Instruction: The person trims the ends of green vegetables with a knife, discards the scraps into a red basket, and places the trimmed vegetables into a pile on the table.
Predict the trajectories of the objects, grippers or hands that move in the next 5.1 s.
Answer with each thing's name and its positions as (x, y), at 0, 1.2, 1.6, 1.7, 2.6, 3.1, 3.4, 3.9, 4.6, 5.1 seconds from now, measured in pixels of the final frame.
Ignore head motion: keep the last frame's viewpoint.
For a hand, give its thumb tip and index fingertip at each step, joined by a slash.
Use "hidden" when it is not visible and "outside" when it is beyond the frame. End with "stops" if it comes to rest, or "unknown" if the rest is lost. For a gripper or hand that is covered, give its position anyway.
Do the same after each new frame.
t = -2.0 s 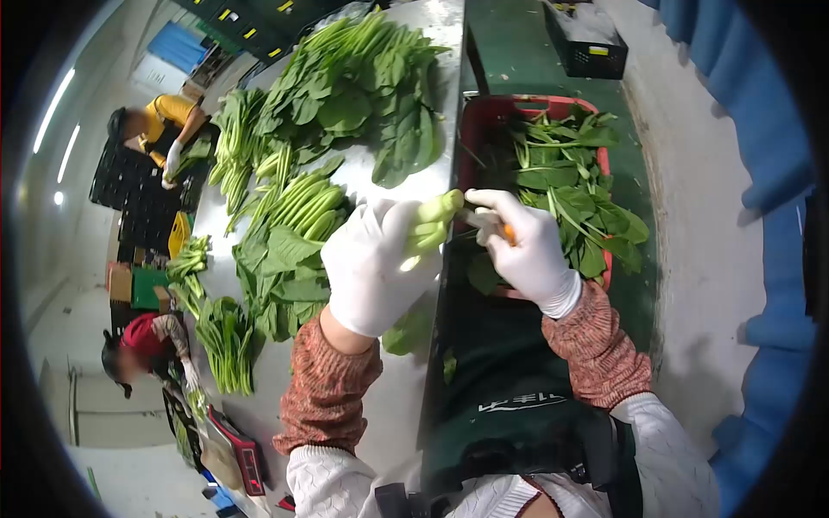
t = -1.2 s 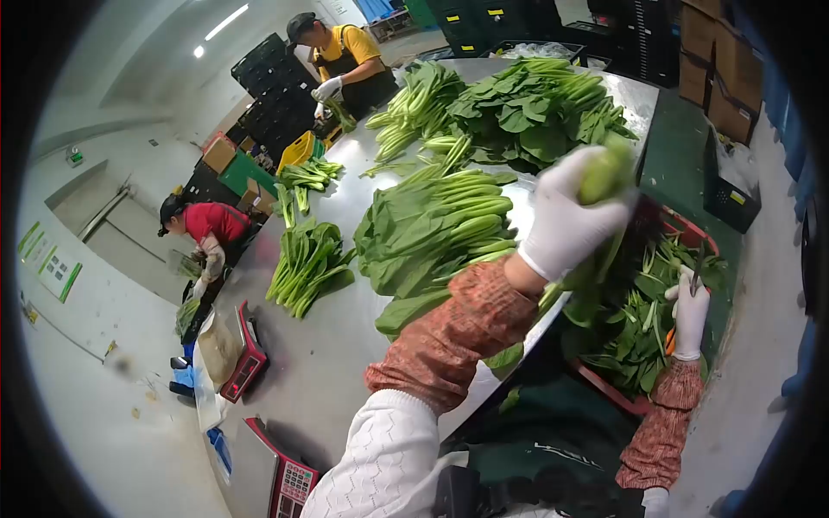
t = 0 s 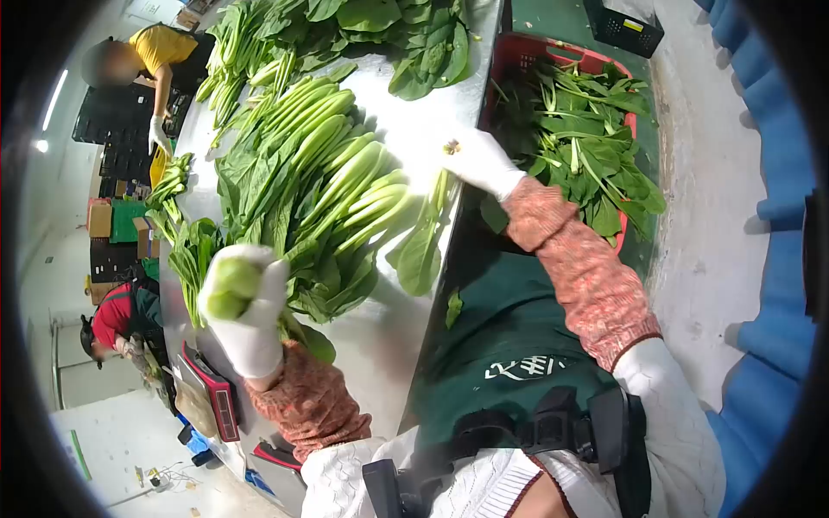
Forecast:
small knife with orange handle: (451, 148) (563, 122) (566, 187) (575, 190) (397, 196) (411, 199) (422, 218) (455, 198) (480, 167) (592, 150)
bunch of leafy greens: (253, 295) (234, 276) (262, 318) (242, 312) (219, 285) (219, 285) (219, 285) hidden hidden hidden
bunch of leafy greens: hidden hidden (362, 236) (362, 236) (364, 241) (359, 241) (360, 232) (271, 215) (400, 255) (459, 192)
left hand: (275, 265)/(262, 260) (157, 279)/(152, 238) (215, 361)/(217, 349) (209, 356)/(209, 345) (263, 308)/(255, 297) (356, 301)/(354, 288) (369, 240)/(351, 208) (300, 221)/(275, 173) (442, 265)/(454, 223) (537, 166)/(532, 158)
right hand: (435, 153)/(440, 145) (544, 125)/(528, 115) (553, 186)/(544, 186) (559, 187)/(552, 187) (389, 204)/(379, 177) (399, 219)/(395, 192) (399, 230)/(390, 210) (443, 197)/(428, 175) (477, 166)/(467, 149) (561, 163)/(551, 119)

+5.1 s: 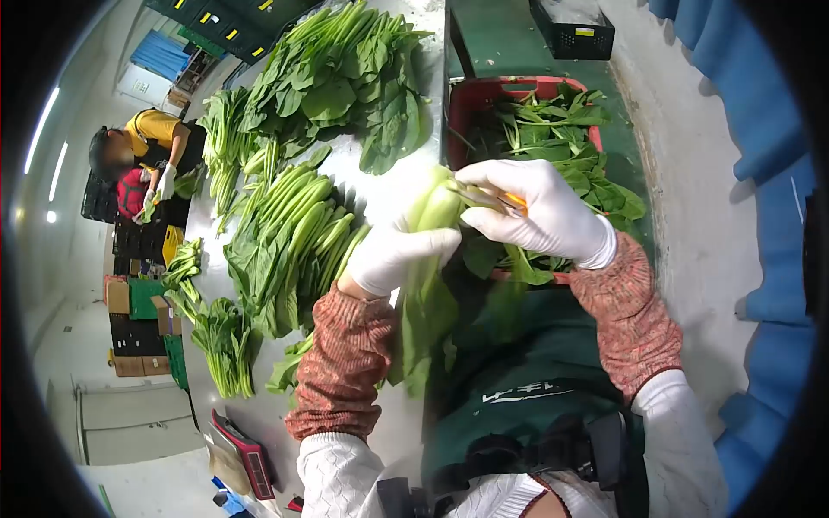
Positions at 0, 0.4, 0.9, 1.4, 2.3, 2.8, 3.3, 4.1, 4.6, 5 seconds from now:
small knife with orange handle: (503, 199) (546, 148) (515, 182) (506, 160) (545, 174) (502, 223) (476, 229) (565, 155) (549, 152) (536, 174)
bunch of leafy greens: (427, 253) (439, 266) (485, 227) (443, 244) (203, 349) (318, 344) (240, 349) (424, 198) (455, 212) (390, 245)
left hand: (455, 228)/(458, 219) (400, 238)/(478, 252) (485, 237)/(478, 182) (447, 220)/(427, 201) (223, 315)/(206, 310) (336, 339)/(327, 315) (254, 336)/(233, 321) (464, 193)/(449, 154) (391, 157)/(404, 152) (291, 224)/(296, 189)
right hand: (475, 220)/(460, 184) (514, 159)/(519, 114) (472, 221)/(479, 182) (501, 163)/(502, 124) (527, 169)/(525, 163) (486, 224)/(490, 216) (458, 234)/(451, 219) (561, 150)/(561, 141) (530, 148)/(525, 150) (516, 174)/(509, 170)

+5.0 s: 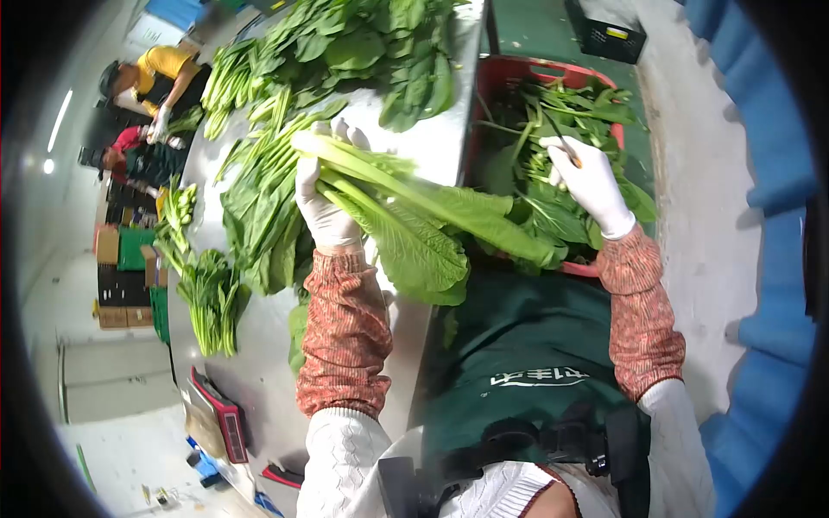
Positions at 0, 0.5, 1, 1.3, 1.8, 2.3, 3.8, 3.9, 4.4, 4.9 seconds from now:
small knife with orange handle: (571, 155) (526, 182) (529, 199) (531, 200) (512, 208) (489, 218) (452, 241) (445, 236) (533, 132) (534, 96)
bunch of leafy greens: (402, 207) (263, 291) (235, 320) (203, 310) (227, 308) (207, 297) hidden hidden hidden hidden
bunch of leafy greens: (334, 321) (334, 321) (334, 321) (334, 321) (334, 321) (334, 321) (368, 289) (378, 282) (420, 222) (483, 151)
left hand: (305, 167)/(316, 130) (190, 311)/(198, 292) (214, 357)/(217, 347) (186, 350)/(198, 340) (213, 340)/(221, 334) (218, 310)/(214, 314) (378, 280)/(368, 243) (397, 273)/(396, 236) (456, 202)/(457, 170) (500, 142)/(476, 89)
right hand: (551, 151)/(544, 146) (507, 182)/(500, 179) (514, 202)/(511, 201) (517, 203)/(514, 203) (497, 209)/(493, 207) (476, 223)/(475, 220) (453, 229)/(426, 206) (440, 229)/(429, 209) (507, 136)/(490, 125) (495, 121)/(501, 106)

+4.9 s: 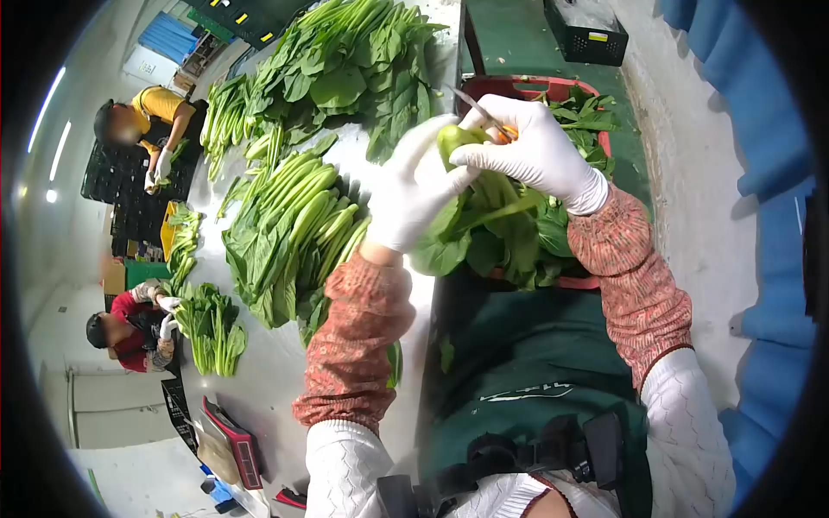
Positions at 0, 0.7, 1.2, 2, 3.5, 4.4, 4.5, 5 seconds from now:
small knife with orange handle: (497, 126) (379, 199) (392, 197) (531, 167) (430, 222) (512, 208) (498, 214) (530, 195)
bunch of leafy greens: (460, 181) (256, 349) (298, 342) (273, 324) (364, 291) (421, 250) (423, 252) (452, 264)
left hand: (472, 173)/(446, 123) (191, 346)/(198, 350) (293, 304)/(279, 293) (272, 304)/(268, 297) (368, 284)/(350, 257) (451, 244)/(444, 218) (453, 248)/(448, 217) (460, 243)/(474, 190)
right hand: (460, 156)/(468, 139) (372, 210)/(364, 201) (368, 219)/(368, 202) (514, 145)/(509, 142) (428, 220)/(418, 208) (514, 195)/(495, 142) (505, 198)/(484, 147) (498, 234)/(458, 186)

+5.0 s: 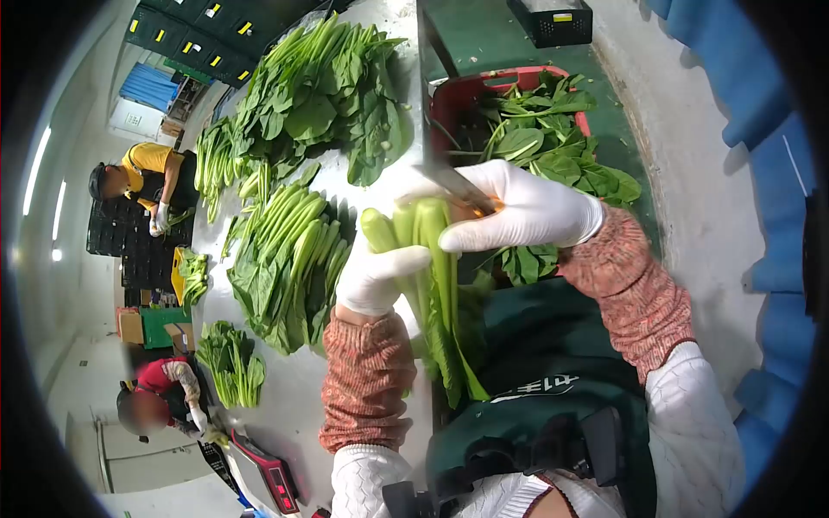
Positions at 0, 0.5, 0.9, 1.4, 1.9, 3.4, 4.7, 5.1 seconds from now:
small knife with orange handle: (475, 197) (466, 205) (515, 147) (346, 230) (320, 224) (493, 117) (491, 217) (463, 234)
bunch of leafy greens: (427, 272) (427, 264) (361, 291) (309, 378) (319, 363) (294, 344) (253, 380) (243, 377)
long green leaf: hidden (446, 272) (479, 246) hidden hidden hidden hidden hidden
left hand: (419, 254)/(430, 201) (435, 254)/(425, 226) (315, 264)/(324, 232) (244, 383)/(232, 357) (304, 350)/(293, 337) (222, 386)/(208, 350) (234, 418)/(252, 406) (232, 406)/(242, 399)
right hand: (446, 240)/(408, 201) (443, 247)/(427, 220) (494, 169)/(493, 162) (339, 232)/(332, 223) (304, 250)/(315, 242) (480, 119)/(466, 95) (483, 223)/(479, 204) (460, 242)/(448, 222)

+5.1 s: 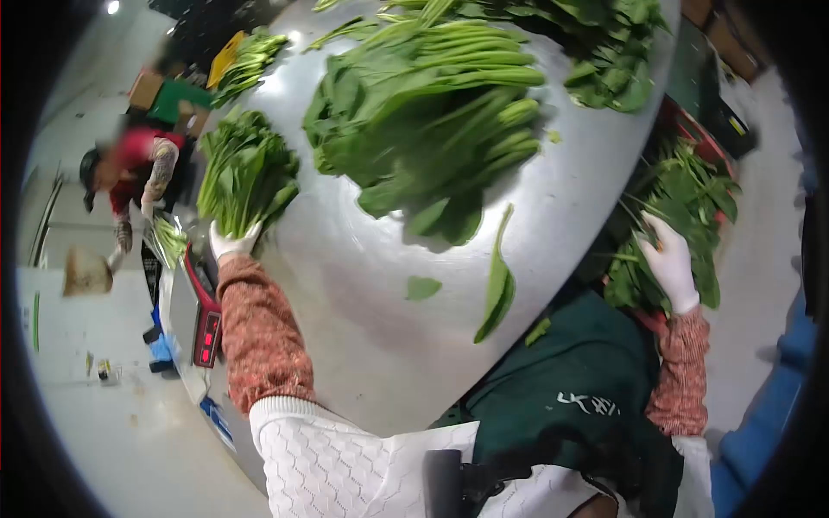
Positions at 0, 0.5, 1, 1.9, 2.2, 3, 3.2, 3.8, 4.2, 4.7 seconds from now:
small knife with orange handle: (652, 236) (649, 257) (667, 282) (610, 218) (622, 238) (627, 306) (628, 310) (685, 264) (691, 304) (715, 207)
large bundle of leafy greens: (434, 84) (434, 84) (473, 122) (512, 211) stops
leafy green stalk: hidden hidden hidden (534, 247) (565, 242) (595, 302) (602, 293) (608, 301) (652, 312) (512, 314)
left hand: (212, 222)/(228, 217) (418, 32)/(389, 11) (496, 126)/(464, 58) (508, 234)/(514, 204) (565, 239)/(569, 213) (607, 310)/(608, 290) (606, 305)/(612, 289) (624, 319)/(623, 291) (659, 319)/(659, 284) (531, 292)/(536, 278)
right hand: (643, 238)/(647, 213) (638, 255)/(642, 236) (658, 277)/(660, 263) (601, 216)/(596, 203) (610, 239)/(595, 215) (625, 294)/(641, 248) (627, 297)/(649, 249) (670, 267)/(659, 239) (671, 312)/(666, 282) (710, 198)/(711, 179)

